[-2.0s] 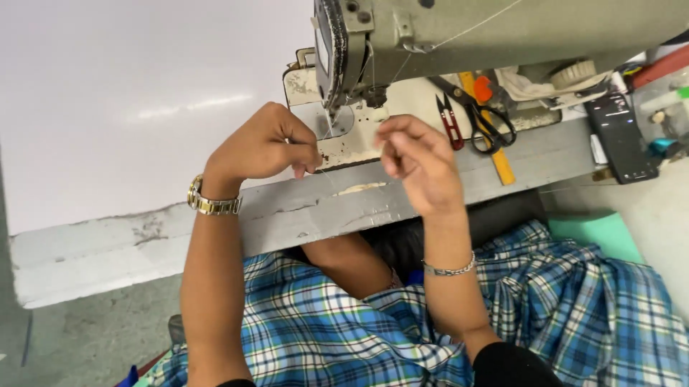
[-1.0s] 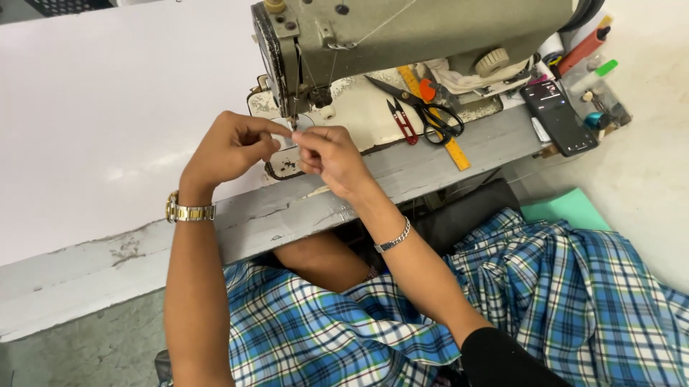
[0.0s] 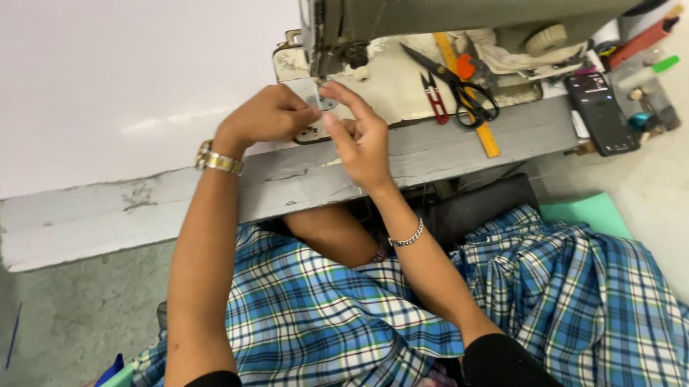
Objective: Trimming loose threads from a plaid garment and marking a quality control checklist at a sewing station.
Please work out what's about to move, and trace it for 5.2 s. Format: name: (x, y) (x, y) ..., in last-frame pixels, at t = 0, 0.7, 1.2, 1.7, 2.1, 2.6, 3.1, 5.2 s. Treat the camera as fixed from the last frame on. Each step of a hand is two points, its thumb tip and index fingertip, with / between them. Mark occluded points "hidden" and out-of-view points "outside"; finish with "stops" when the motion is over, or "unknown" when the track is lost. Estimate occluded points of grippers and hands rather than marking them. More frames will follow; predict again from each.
white sewing thread: (322, 110) (324, 102) (327, 82) (327, 84) (327, 97) (329, 123) (328, 112) (282, 86)
left hand: (319, 112)/(291, 138) (322, 89)/(342, 86) (306, 69)/(310, 110) (305, 73)/(312, 110) (322, 95)/(321, 120) (333, 104)/(342, 75) (318, 118)/(320, 114) (271, 79)/(272, 95)
right hand: (330, 114)/(331, 83) (326, 110)/(347, 143) (347, 73)/(363, 93) (349, 73)/(363, 93) (332, 97)/(358, 124) (320, 146)/(359, 154) (339, 107)/(367, 136) unknown

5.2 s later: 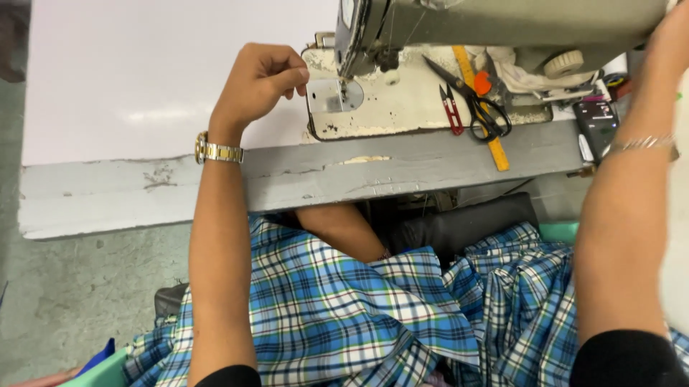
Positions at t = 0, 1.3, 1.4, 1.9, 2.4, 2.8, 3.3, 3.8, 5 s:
red thread snips: (451, 110) (441, 116) stops
white sewing thread: (315, 78) (292, 42) (286, 39) (303, 56) (322, 75) (335, 103) stops
left hand: (306, 71)/(305, 87) (272, 26)/(279, 33) (264, 25)/(265, 11) (288, 49)/(295, 53) (313, 76)/(317, 73) (329, 107)/(334, 103) (326, 109)/(331, 103) (327, 108)/(332, 102) (333, 101)/(334, 106)

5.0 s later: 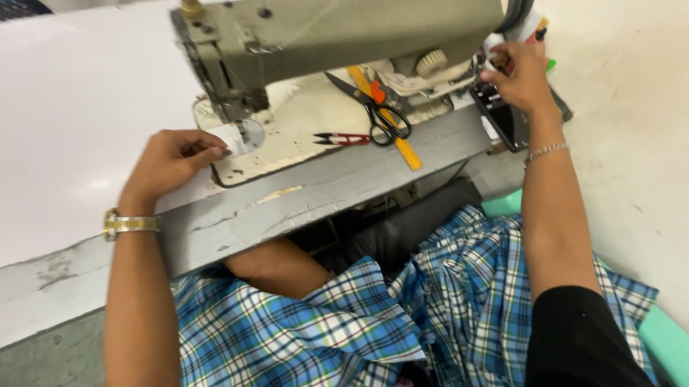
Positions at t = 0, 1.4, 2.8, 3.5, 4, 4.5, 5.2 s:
white sewing thread: (229, 149) (232, 149) (220, 139) (215, 124) (196, 122) stops
left hand: (220, 151)/(225, 156) (222, 149)/(225, 154) (216, 145)/(214, 134) (210, 114)/(214, 136) (186, 119)/(163, 150) (174, 114)/(158, 156) (175, 119)/(160, 159)
right hand: (481, 75)/(490, 50) (488, 32)/(488, 39) (488, 119)/(488, 122) (439, 196)/(435, 197) (409, 200)/(403, 199) (434, 158)/(429, 164) (424, 154)/(419, 158)

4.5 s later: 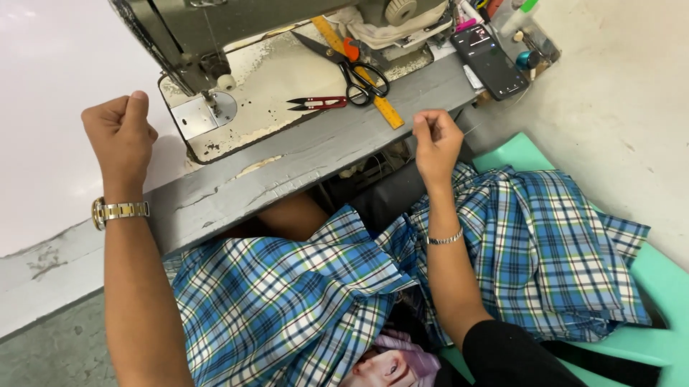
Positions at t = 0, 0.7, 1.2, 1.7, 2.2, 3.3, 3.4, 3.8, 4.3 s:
white sewing thread: (157, 100) (161, 101) (163, 101) (162, 101) (132, 96) (85, 111) (86, 112) stops
left hand: (140, 94)/(130, 141) (142, 100)/(133, 143) (146, 101)/(128, 140) (146, 101)/(127, 139) (114, 96)/(83, 132) (66, 118)/(42, 154) (67, 120)/(43, 155) (72, 121)/(47, 154) (73, 122)/(47, 153)
right hand: (418, 115)/(414, 122) (408, 112)/(403, 117) (407, 114)/(403, 117) (408, 113)/(403, 116) (406, 112)/(400, 113) (478, 3)/(482, 10) (465, 9)/(476, 20) (467, 12)/(477, 25) (472, 14)/(474, 20)

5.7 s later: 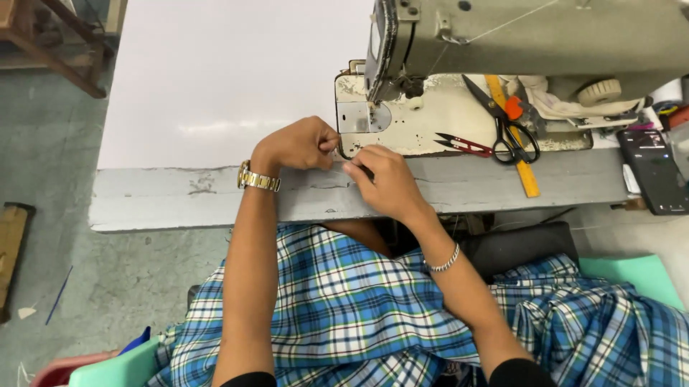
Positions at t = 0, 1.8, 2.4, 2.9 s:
white sewing thread: (340, 157) (342, 117) hidden hidden
left hand: (328, 165)/(316, 153) (339, 107)/(313, 135) (339, 166)/(333, 180) (359, 181)/(351, 195)

